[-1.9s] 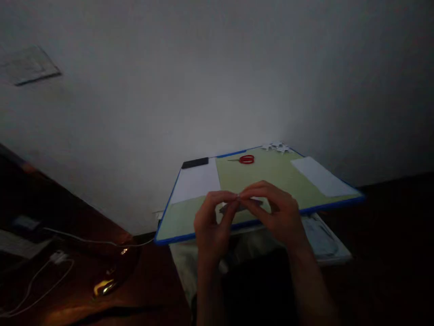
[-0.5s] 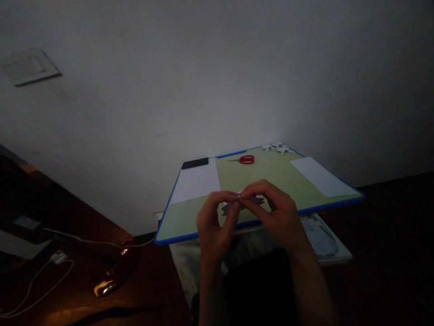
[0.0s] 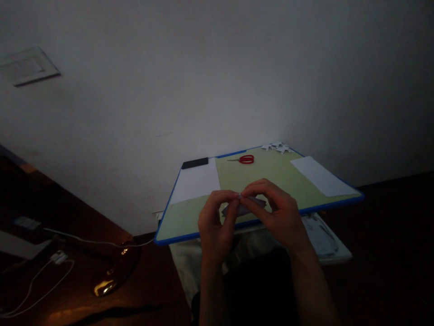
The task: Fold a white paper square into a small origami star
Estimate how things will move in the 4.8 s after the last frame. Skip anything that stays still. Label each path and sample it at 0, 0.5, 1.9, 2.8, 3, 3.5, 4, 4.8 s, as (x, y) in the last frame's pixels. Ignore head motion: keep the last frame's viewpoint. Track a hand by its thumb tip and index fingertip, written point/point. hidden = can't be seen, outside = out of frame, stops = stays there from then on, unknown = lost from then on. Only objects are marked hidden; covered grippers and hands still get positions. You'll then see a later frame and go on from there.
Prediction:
left hand: (236, 203)/(239, 200) (236, 203)/(239, 200) (231, 202)/(229, 193) (237, 209)/(240, 209) (238, 210)/(242, 211) (231, 210)/(234, 210) (228, 208)/(229, 208) (238, 207)/(241, 202)
right hand: (242, 199)/(243, 200) (242, 199)/(243, 200) (245, 202)/(240, 200) (243, 210)/(239, 206) (242, 209)/(240, 208) (253, 209)/(252, 207) (249, 208)/(246, 195) (248, 200)/(246, 198)

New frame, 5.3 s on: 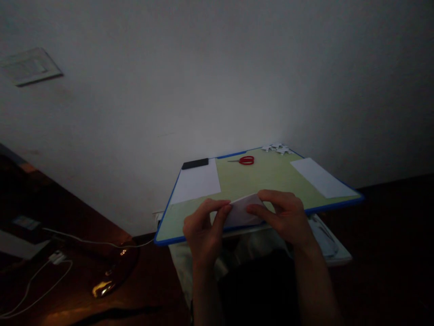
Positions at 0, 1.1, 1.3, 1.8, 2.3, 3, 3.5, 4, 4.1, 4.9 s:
folded white paper square: (243, 211) (242, 213) (241, 210) (246, 212) (248, 204) (250, 217) (252, 224) (245, 218) (244, 218) (244, 212)
left hand: (229, 205)/(231, 207) (235, 206)/(230, 207) (227, 204)/(212, 201) (240, 211)/(236, 212) (237, 208)/(231, 209) (241, 212)/(235, 222) (247, 216)/(241, 225) (238, 207)/(236, 212) (237, 205)/(239, 210) (235, 197)/(237, 196)
right hand: (245, 207)/(250, 210) (246, 209)/(240, 187) (251, 205)/(250, 185) (252, 207)/(260, 168) (255, 205)/(267, 163) (254, 203)/(255, 204) (249, 205)/(254, 199) (250, 203)/(248, 200) (251, 202)/(247, 203) (251, 196)/(247, 197)

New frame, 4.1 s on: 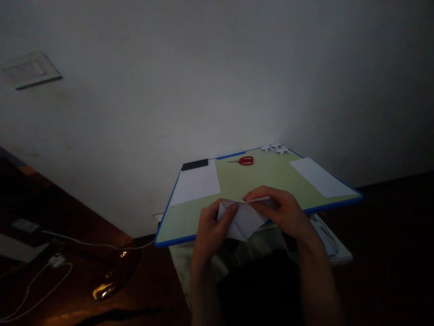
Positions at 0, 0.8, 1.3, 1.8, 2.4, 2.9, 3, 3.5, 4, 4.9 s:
folded white paper square: (243, 218) (244, 212) (246, 214) (242, 216) (241, 215) (238, 205) (231, 199) (221, 192) (231, 194) (229, 199)
left hand: (237, 205)/(238, 210) (234, 198)/(236, 197) (226, 199)/(236, 194) (229, 197)/(233, 195) (233, 198)/(229, 191) (226, 197)/(224, 194) (218, 194)/(215, 191) (207, 194)/(202, 193) (217, 196)/(219, 197) (224, 199)/(221, 182)
right hand: (250, 202)/(246, 203) (250, 196)/(246, 197) (248, 194)/(252, 198) (255, 200)/(241, 195) (247, 206)/(240, 196) (247, 197)/(256, 167) (250, 190)/(259, 169) (226, 213)/(231, 177) (235, 204)/(236, 176) (236, 211)/(233, 187)

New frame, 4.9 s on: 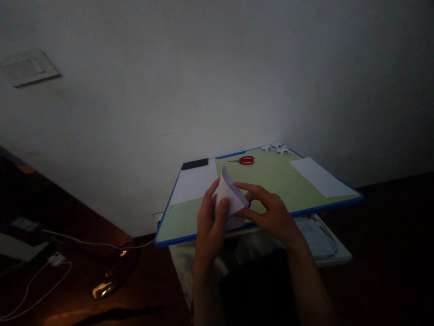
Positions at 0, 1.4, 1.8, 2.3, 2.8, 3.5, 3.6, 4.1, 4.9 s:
folded white paper square: (230, 198) (229, 196) (224, 197) (223, 201) (221, 200) (222, 202) (222, 202) (223, 203) (229, 203)
left hand: (225, 198)/(222, 181) (226, 192)/(223, 189) (220, 191)/(218, 192) (211, 189)/(220, 186) (214, 186)/(216, 183) (215, 186)/(216, 185) (215, 186)/(217, 184) (215, 186)/(216, 184) (203, 186)/(212, 192)
right hand: (237, 210)/(234, 186) (234, 204)/(233, 184) (230, 198)/(233, 188) (228, 195)/(229, 187) (227, 192)/(227, 188) (229, 190)/(230, 190) (229, 190)/(230, 190) (230, 190)/(230, 192) (235, 189)/(235, 196)

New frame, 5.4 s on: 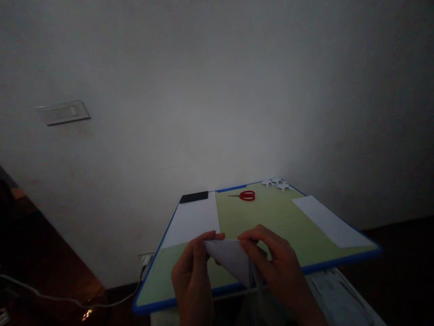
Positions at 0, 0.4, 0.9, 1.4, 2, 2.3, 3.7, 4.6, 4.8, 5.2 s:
folded white paper square: (235, 258) (235, 262) (239, 268) (246, 282) (250, 284) (255, 288) (256, 288) (253, 274) (251, 275) (248, 273)
left hand: (204, 237)/(212, 236) (219, 249)/(217, 241) (206, 249)/(217, 243) (224, 275)/(221, 269) (231, 276)/(232, 274) (237, 280)/(239, 281) (232, 277)/(235, 272) (227, 250)/(229, 266) (222, 250)/(227, 263) (224, 246)/(229, 268)
right hand: (244, 242)/(239, 246) (244, 243)/(240, 249) (250, 250)/(246, 254) (253, 262)/(250, 265) (255, 270)/(253, 269) (253, 284)/(246, 271) (258, 271)/(254, 272) (251, 256)/(248, 258) (250, 256)/(248, 258) (248, 253)/(245, 256)

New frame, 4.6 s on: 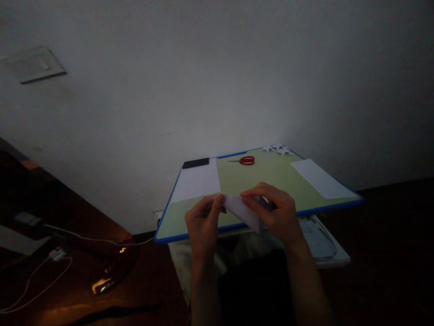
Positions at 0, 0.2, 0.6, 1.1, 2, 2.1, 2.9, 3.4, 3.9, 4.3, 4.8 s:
folded white paper square: (244, 211) (243, 211) (241, 210) (241, 206) (246, 196) (248, 193) (254, 191) (264, 186) (268, 183) (271, 182) (273, 182)
left hand: (222, 195)/(225, 207) (218, 195)/(223, 205) (220, 192)/(225, 209) (230, 191)/(231, 207) (241, 191)/(241, 210) (245, 193)/(245, 209) (254, 201)/(248, 211) (259, 209)/(255, 219) (256, 204)/(254, 212) (256, 204)/(255, 215) (272, 222)/(268, 195)
right hand: (244, 198)/(241, 199) (243, 199)/(241, 199) (241, 196)/(239, 198) (244, 191)/(241, 191) (251, 183)/(248, 184) (255, 182)/(251, 182) (263, 179)/(261, 178) (274, 175)/(273, 174) (282, 175)/(280, 173) (286, 174)/(284, 173) (288, 173)/(287, 172)

